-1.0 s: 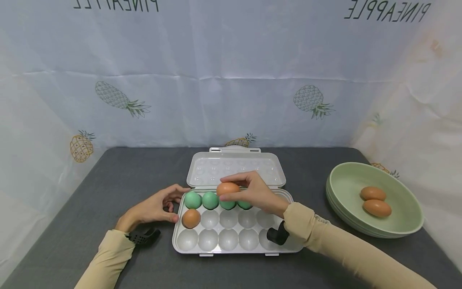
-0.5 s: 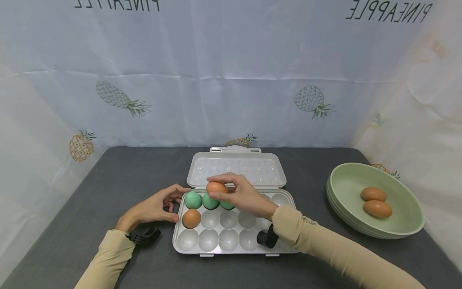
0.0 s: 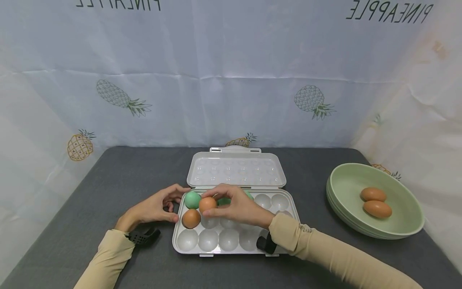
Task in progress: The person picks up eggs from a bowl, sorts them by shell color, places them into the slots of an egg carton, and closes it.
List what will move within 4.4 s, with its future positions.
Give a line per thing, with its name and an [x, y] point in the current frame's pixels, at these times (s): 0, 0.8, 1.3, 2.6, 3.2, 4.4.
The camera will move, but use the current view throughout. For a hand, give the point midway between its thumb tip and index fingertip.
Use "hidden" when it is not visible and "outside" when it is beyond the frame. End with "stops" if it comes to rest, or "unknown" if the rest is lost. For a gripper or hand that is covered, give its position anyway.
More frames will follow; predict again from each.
brown egg: [208, 206] [210, 219] stops
right hand: [201, 209] [204, 224] [202, 224] [234, 186] [281, 173] [368, 181]

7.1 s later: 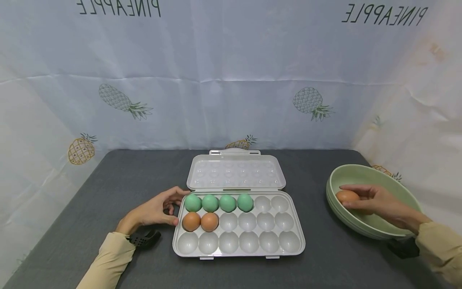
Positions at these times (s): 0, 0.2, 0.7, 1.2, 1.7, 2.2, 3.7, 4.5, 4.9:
brown egg: [348, 197] [350, 190] [344, 181] [322, 179] [299, 179] [280, 182] [230, 219] stops
right hand: [346, 197] [348, 191] [342, 182] [321, 177] [296, 179] [275, 183] [222, 222] stops

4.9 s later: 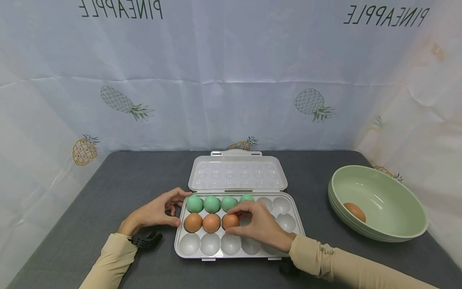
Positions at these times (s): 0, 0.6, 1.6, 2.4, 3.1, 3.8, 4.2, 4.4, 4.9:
brown egg: [354, 213] [354, 213] [354, 213] [354, 213] [354, 213] [356, 213] [357, 213] [354, 209] [352, 197]
right hand: [225, 227] [239, 207] [293, 191] [353, 181] [360, 201] unknown

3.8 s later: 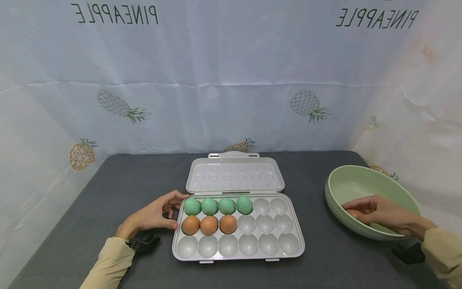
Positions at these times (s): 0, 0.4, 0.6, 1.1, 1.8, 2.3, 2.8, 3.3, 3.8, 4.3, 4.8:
brown egg: [352, 211] [351, 211] [348, 207] [346, 196] [324, 181] [293, 187] [269, 194] [258, 206] [248, 222] stops

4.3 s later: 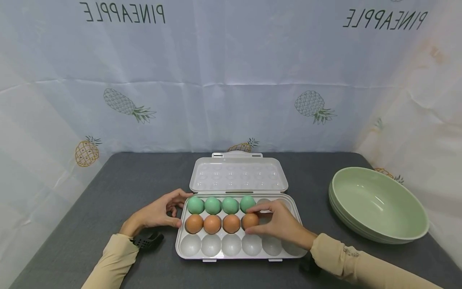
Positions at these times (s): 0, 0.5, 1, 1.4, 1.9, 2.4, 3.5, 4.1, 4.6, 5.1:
white plastic egg carton with hinged lid: [240, 217] [240, 217] [240, 217] [240, 217] [240, 217] [241, 215] [242, 222] [240, 229] [241, 222] [241, 217]
left hand: [187, 213] [187, 211] [187, 209] [187, 207] [185, 198] [185, 196] [181, 210] [209, 240] [216, 236] [220, 235]
right hand: [247, 224] [293, 188] [296, 192] [292, 195] [290, 193] [291, 190] [295, 199] [265, 243] [260, 236] unknown

